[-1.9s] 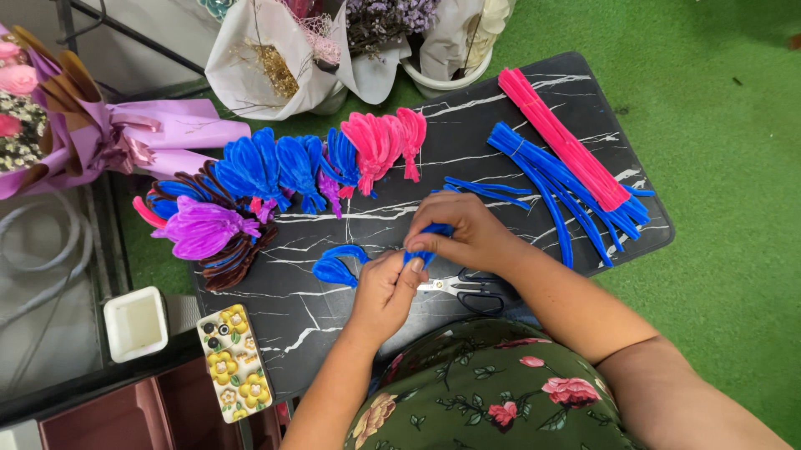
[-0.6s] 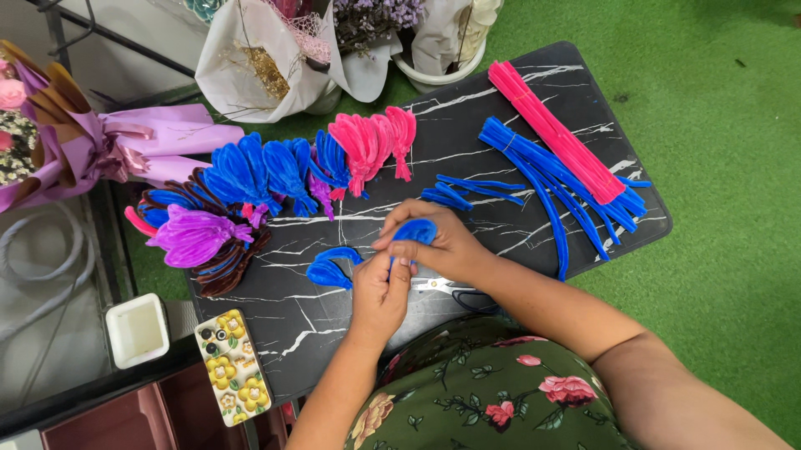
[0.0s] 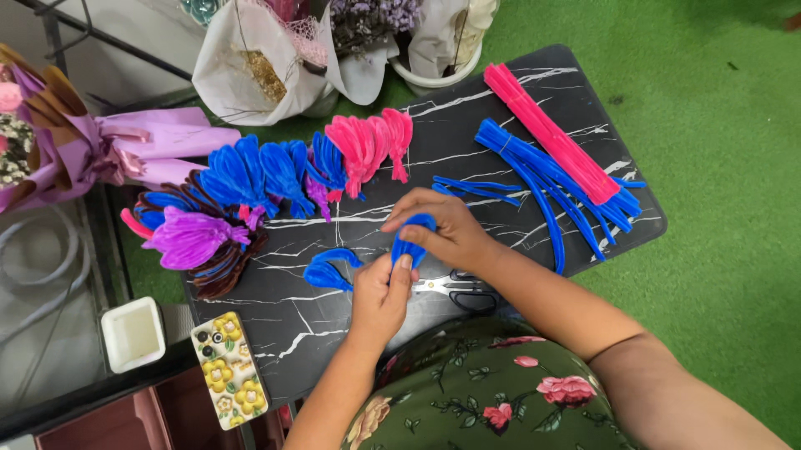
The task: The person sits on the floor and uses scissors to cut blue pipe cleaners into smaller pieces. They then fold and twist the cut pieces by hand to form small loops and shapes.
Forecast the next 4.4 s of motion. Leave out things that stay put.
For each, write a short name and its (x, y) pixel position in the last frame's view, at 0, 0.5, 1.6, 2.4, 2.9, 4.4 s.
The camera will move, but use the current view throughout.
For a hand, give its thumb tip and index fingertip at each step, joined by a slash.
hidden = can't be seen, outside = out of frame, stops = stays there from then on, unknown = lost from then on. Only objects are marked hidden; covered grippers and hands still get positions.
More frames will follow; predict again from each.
blue pipe cleaner petal: (412, 240) (414, 241) (447, 289) (456, 289) (456, 281) (428, 276)
left hand: (405, 257)/(416, 282) (407, 255)/(421, 280) (422, 296)/(442, 258) (433, 291)/(442, 283) (431, 280)/(434, 283) (423, 251)/(432, 250)
right hand: (397, 230)/(388, 230) (449, 186)/(404, 203) (436, 298)/(437, 311) (448, 305)/(446, 317) (443, 294)/(437, 308) (447, 282)/(454, 303)

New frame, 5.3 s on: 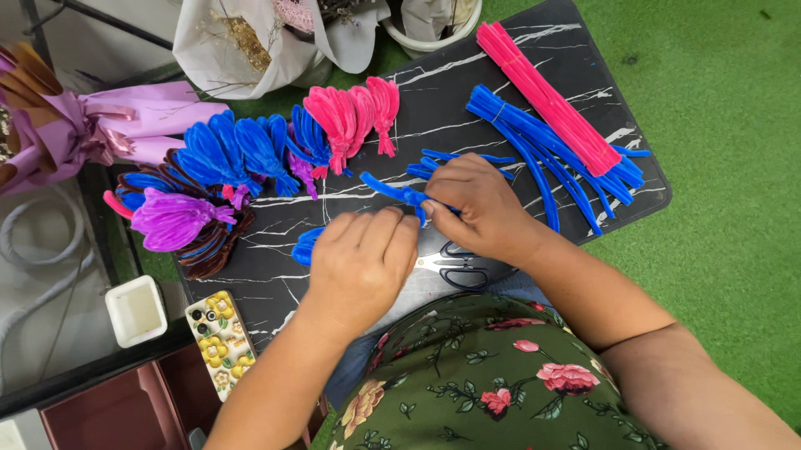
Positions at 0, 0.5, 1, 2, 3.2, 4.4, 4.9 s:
blue pipe cleaner petal: (411, 198) (428, 226) (410, 234) (425, 216) (402, 223) (404, 213) (411, 201)
left hand: (415, 231)/(410, 224) (425, 219)/(428, 214) (413, 225)/(416, 223) (421, 214)/(418, 224) (413, 231)/(404, 228) (394, 210)/(382, 176) (400, 224)/(393, 210)
right hand: (423, 203)/(431, 216) (424, 230)/(439, 241) (425, 238)/(432, 252) (427, 232)/(438, 242) (419, 224)/(424, 253) (402, 219)/(411, 229) (411, 181)/(408, 191)

